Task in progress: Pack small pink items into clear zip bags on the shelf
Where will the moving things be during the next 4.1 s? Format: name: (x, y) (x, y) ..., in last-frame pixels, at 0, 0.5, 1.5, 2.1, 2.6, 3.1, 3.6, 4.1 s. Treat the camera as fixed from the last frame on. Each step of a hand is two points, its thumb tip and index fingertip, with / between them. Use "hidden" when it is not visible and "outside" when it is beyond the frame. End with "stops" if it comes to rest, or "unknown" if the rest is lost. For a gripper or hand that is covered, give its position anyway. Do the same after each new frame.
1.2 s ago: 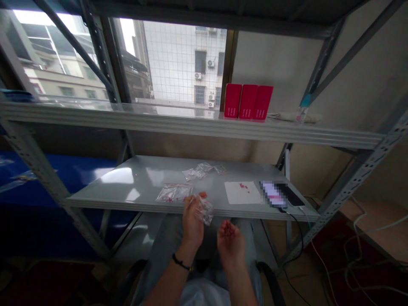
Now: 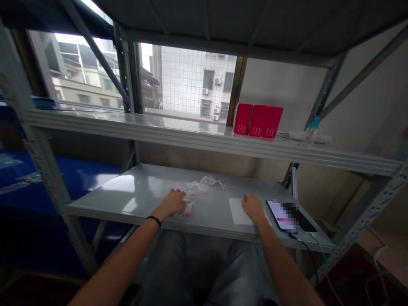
small clear zip bag: (184, 205) (181, 205) (215, 249) (209, 257) (209, 260) (209, 265) (215, 260) (211, 246)
left hand: (185, 203)/(187, 200) (183, 196)/(186, 198) (217, 254)/(220, 248) (208, 256)/(212, 261) (207, 257)/(209, 269) (204, 258)/(207, 269) (209, 264)/(212, 271) (209, 249)/(214, 246)
right hand: (246, 200)/(247, 199) (245, 197)/(247, 198) (215, 250)/(212, 254) (208, 263)/(208, 276) (215, 263)/(211, 276) (216, 261)/(211, 273) (218, 276)/(209, 283) (216, 252)/(211, 243)

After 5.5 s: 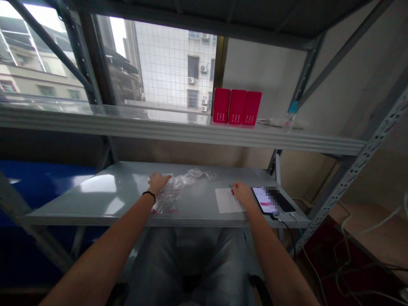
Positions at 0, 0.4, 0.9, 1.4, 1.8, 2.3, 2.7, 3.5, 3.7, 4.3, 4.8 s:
small clear zip bag: (171, 202) (171, 202) (171, 203) (180, 219) (196, 236) (197, 236) (194, 236) (204, 231) (188, 234) (185, 232) (189, 239)
left hand: (172, 173)/(166, 171) (178, 207)/(177, 199) (177, 207)/(179, 209) (170, 211)/(171, 212) (172, 228)/(174, 226) (194, 242)/(198, 241) (192, 239)/(197, 245) (205, 241)/(205, 255) (192, 237)/(197, 233) (196, 229)/(189, 219) (190, 229)/(188, 225)
right hand: (234, 183)/(235, 188) (231, 188)/(234, 188) (233, 185)/(235, 187) (190, 218)/(187, 221) (199, 234)/(198, 243) (195, 244)/(195, 254) (194, 243)/(193, 256) (207, 240)/(200, 243) (196, 240)/(191, 234) (198, 236)/(185, 235) (198, 234)/(193, 236)

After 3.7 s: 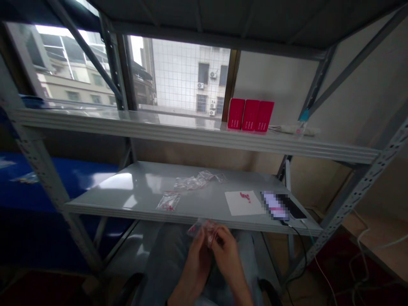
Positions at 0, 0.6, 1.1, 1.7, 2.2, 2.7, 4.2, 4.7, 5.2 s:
small clear zip bag: (203, 229) (199, 228) (203, 235) (177, 178) (181, 182) (181, 182) hidden hidden hidden
small clear zip bag: (170, 201) (170, 201) (170, 201) (170, 201) (170, 201) (173, 198) (201, 236) (206, 243) (200, 247)
left hand: (206, 232)/(210, 229) (210, 225)/(202, 216) (204, 225)/(201, 221) (183, 178)/(177, 171) (176, 190)/(177, 188) (174, 200)/(174, 200) (195, 229)/(195, 225) (206, 248)/(207, 247) (200, 248)/(204, 252)
right hand: (209, 235)/(205, 230) (210, 233)/(198, 231) (210, 231)/(206, 233) (252, 190)/(252, 201) (241, 189)/(242, 193) (243, 190)/(245, 191) (205, 237)/(205, 246) (202, 248)/(202, 258) (203, 250)/(201, 257)

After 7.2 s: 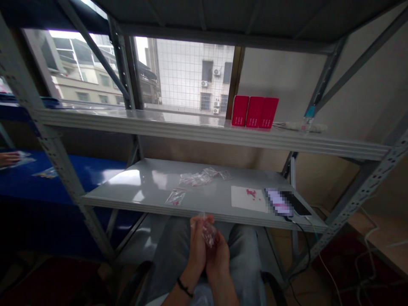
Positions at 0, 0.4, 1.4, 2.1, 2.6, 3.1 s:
small clear zip bag: (208, 231) (194, 178) (188, 178) stops
black smartphone with white cable: (300, 205) (300, 205) (300, 205) (291, 199) (313, 198) (318, 208)
left hand: (203, 219)/(206, 219) (190, 174)/(188, 177) (180, 195)/(181, 196) (183, 191)/(180, 190) (181, 189)/(177, 189) (180, 189)/(176, 189)

